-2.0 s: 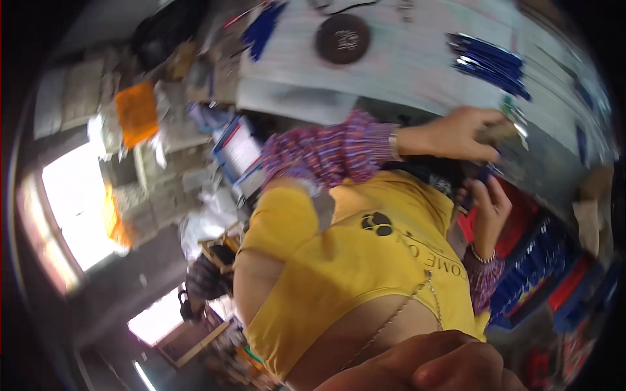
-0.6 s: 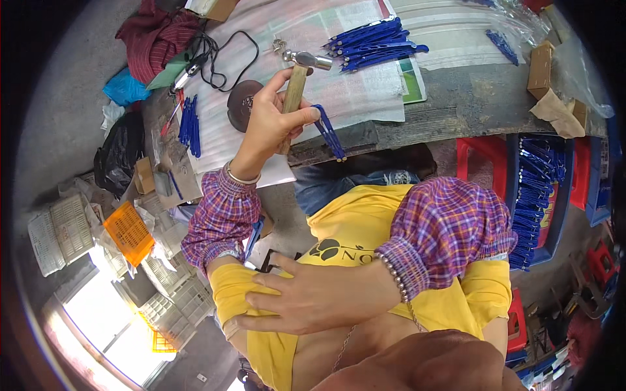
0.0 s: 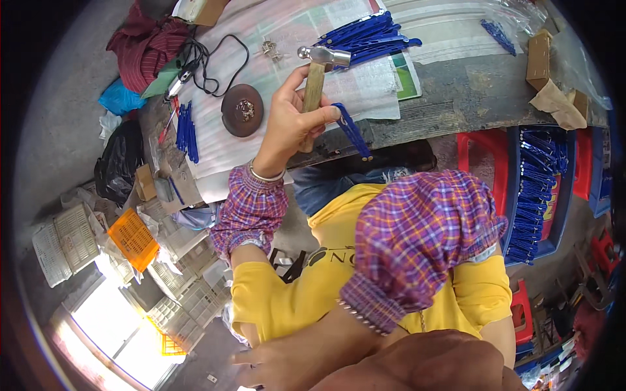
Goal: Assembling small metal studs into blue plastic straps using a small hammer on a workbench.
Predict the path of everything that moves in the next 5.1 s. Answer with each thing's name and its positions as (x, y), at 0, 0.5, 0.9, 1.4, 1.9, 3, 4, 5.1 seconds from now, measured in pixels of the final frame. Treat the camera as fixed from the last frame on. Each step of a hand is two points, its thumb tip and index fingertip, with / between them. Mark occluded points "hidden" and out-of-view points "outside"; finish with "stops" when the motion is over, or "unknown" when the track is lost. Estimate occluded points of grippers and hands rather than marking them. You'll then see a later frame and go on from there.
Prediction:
small hammer with wooden handle: (315, 86) (372, 92) (405, 103) (417, 122) (424, 130) (422, 127) (431, 141) (418, 121)
joined pair of blue straps: (352, 131) (403, 137) (427, 145) (444, 155) (442, 160) (437, 160) (439, 169) (438, 159)
left hand: (341, 114)/(326, 72) (398, 124)/(384, 78) (425, 131)/(417, 88) (405, 139)/(424, 109) (401, 144)/(430, 117) (401, 146)/(430, 112) (402, 154)/(438, 125) (399, 141)/(423, 111)
right hand: (265, 377)/(244, 369) (433, 152)/(428, 133) (424, 149)/(415, 142) (442, 146)/(433, 147) (438, 152)/(430, 153) (435, 149)/(426, 151) (433, 156)/(426, 158) (435, 149)/(425, 150)

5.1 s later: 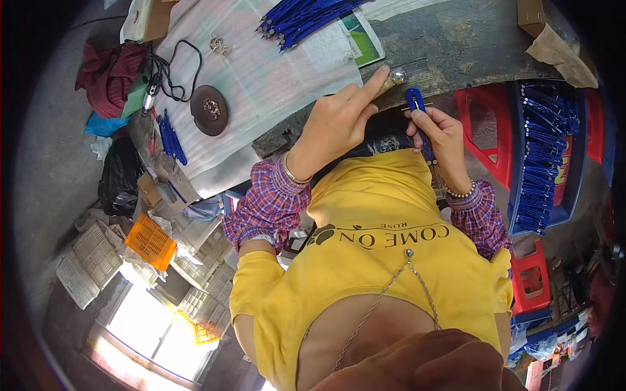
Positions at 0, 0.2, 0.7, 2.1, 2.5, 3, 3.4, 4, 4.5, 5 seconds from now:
small hammer with wooden handle: (385, 86) (406, 105) (359, 85) (348, 99) (349, 95) (343, 95) (352, 93) (353, 101) (353, 94) (178, 157)
joined pair of blue straps: (422, 123) (424, 133) (416, 131) (395, 143) (401, 141) (459, 135) (538, 181) (547, 173) hidden hidden
left hand: (369, 111)/(387, 74) (375, 123)/(402, 86) (374, 107)/(369, 74) (374, 120)/(365, 79) (367, 109)/(359, 74) (358, 111)/(352, 76) (357, 110)/(351, 77) (353, 111)/(349, 78) (366, 114)/(362, 79) (207, 140)/(189, 133)
right hand: (416, 113)/(406, 115) (415, 115)/(408, 119) (412, 124)/(401, 124) (392, 136)/(383, 138) (395, 136)/(386, 138) (456, 129)/(446, 126) (544, 171)/(541, 162) (553, 172)/(552, 170) (552, 158)/(554, 151) (561, 161)/(560, 152)

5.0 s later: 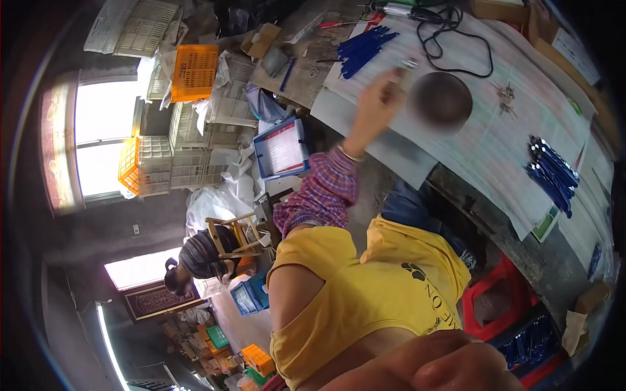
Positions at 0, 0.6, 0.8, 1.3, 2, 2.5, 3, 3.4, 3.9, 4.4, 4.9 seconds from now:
small hammer with wooden handle: (394, 83) (300, 83) stops
blue plastic strap: hidden hidden hidden hidden (367, 64) (383, 83) (415, 139) (447, 166) (450, 184) (455, 194) (457, 189)
small metal pin: hidden hidden hidden hidden hidden hidden (501, 122) (482, 174) (463, 189) (461, 192) (460, 196)
left hand: (401, 99)/(397, 75) (322, 66)/(318, 53) (358, 38)/(359, 31) (365, 46)/(365, 41) (364, 69)/(361, 63) (367, 82)/(369, 77) (409, 126)/(418, 123) (447, 150)/(457, 148) (452, 170)/(462, 165) (454, 179)/(463, 174) (453, 183)/(459, 178)
right hand: (501, 365)/(504, 360) (534, 336)/(536, 329) (539, 313)/(541, 307) (533, 285)/(532, 279) (519, 275)/(520, 270) (516, 183)/(521, 168) (499, 127)/(505, 121) (484, 180)/(483, 171) (463, 197)/(463, 187) (463, 203)/(464, 192) (461, 202)/(464, 194)

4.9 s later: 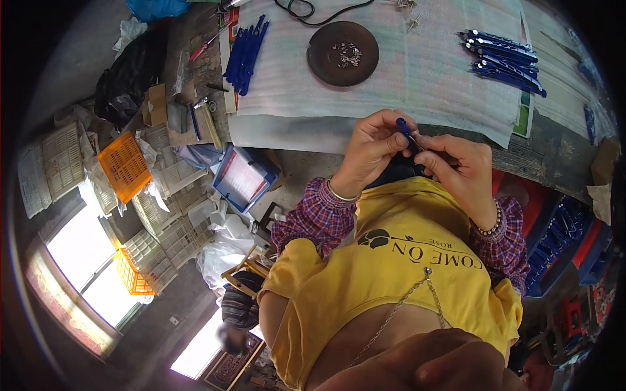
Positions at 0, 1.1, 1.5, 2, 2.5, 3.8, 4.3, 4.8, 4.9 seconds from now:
blue plastic strap: (411, 140) (416, 132) (420, 144) (418, 137) (413, 145) (415, 140) (420, 144) (440, 117) (441, 136)
small metal pin: (418, 147) (424, 131) (430, 131) (430, 135) (441, 135) (423, 131) (432, 124) (439, 143) (448, 143)
left hand: (403, 137)/(406, 126) (421, 132)/(420, 118) (420, 136)/(419, 112) (418, 143)/(417, 113) (409, 131)/(411, 121) (419, 130)/(414, 125) (421, 137)/(419, 113) (417, 134)/(427, 117) (428, 136)/(437, 121)
right hand: (422, 153)/(421, 142) (430, 141)/(428, 133) (432, 135)/(432, 129) (437, 142)/(434, 132) (437, 143)/(431, 134) (425, 144)/(425, 133) (438, 131)/(438, 123) (446, 150)/(446, 139) (452, 152)/(453, 142)

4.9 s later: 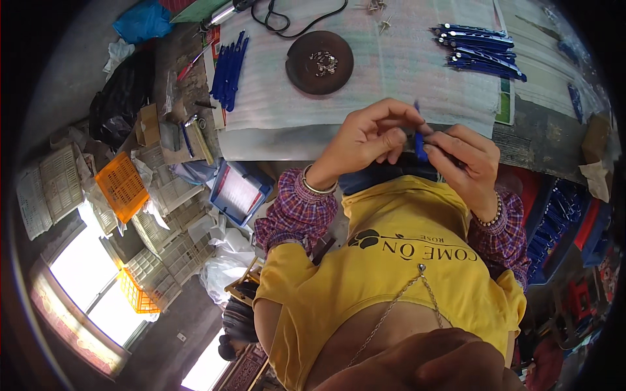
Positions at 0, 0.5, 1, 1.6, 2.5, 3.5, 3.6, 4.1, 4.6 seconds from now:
blue plastic strap: (420, 134) (430, 138) (435, 133) (424, 135) (427, 135) (436, 120) (439, 123) (432, 125) (437, 136)
small metal pin: (427, 140) (437, 138) (447, 137) (439, 149) (440, 149) (454, 129) (457, 133) (440, 152) (456, 140)
blue plastic strap: hidden hidden hidden (479, 58) (478, 54) (488, 123) (489, 124) (454, 135) (489, 131)
left hand: (406, 135)/(415, 119) (420, 171)/(442, 158) (431, 145)/(437, 122) (425, 147)/(430, 141) (428, 146)/(434, 141) (444, 131)/(446, 118) (446, 135)/(449, 123) (450, 134)/(457, 125) (452, 145)/(455, 133)
right hand: (433, 149)/(432, 139) (446, 144)/(445, 135) (453, 141)/(452, 121) (494, 75)/(494, 55) (501, 68)/(500, 55) (475, 134)/(472, 118) (476, 134)/(475, 120) (447, 158)/(447, 147) (470, 145)/(473, 131)

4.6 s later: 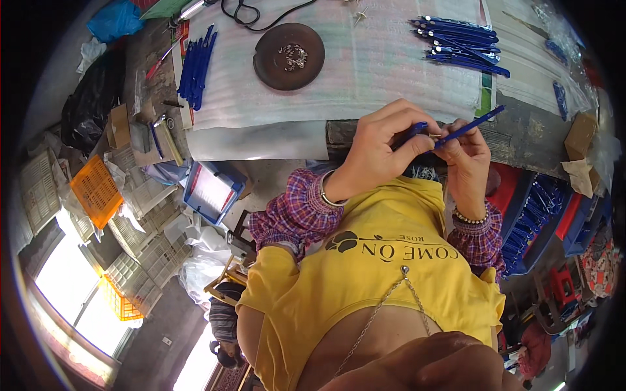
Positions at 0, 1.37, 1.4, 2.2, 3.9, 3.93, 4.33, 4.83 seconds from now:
blue plastic strap: (413, 132) (411, 138) (411, 137) (415, 110) (412, 115) (411, 115) (403, 92) (409, 112)
small metal pin: (433, 137) (442, 145) (443, 144) (447, 115) (450, 127) (450, 127) (435, 100) (442, 122)
blue plastic strap: (468, 127) (453, 121) (453, 120) (458, 114) (462, 112) (463, 112) (446, 106) (469, 98)
left hand: (429, 142)/(432, 129) (428, 146)/(435, 137) (429, 144)/(437, 136) (437, 117)/(444, 108) (436, 124)/(441, 120) (436, 124)/(441, 120) (425, 96)/(428, 91) (431, 119)/(435, 115)
right hand: (448, 141)/(451, 126) (453, 142)/(455, 117) (454, 141)/(456, 118) (452, 118)/(451, 103) (475, 114)/(473, 100) (478, 111)/(478, 93) (441, 129)/(438, 111) (482, 130)/(503, 68)

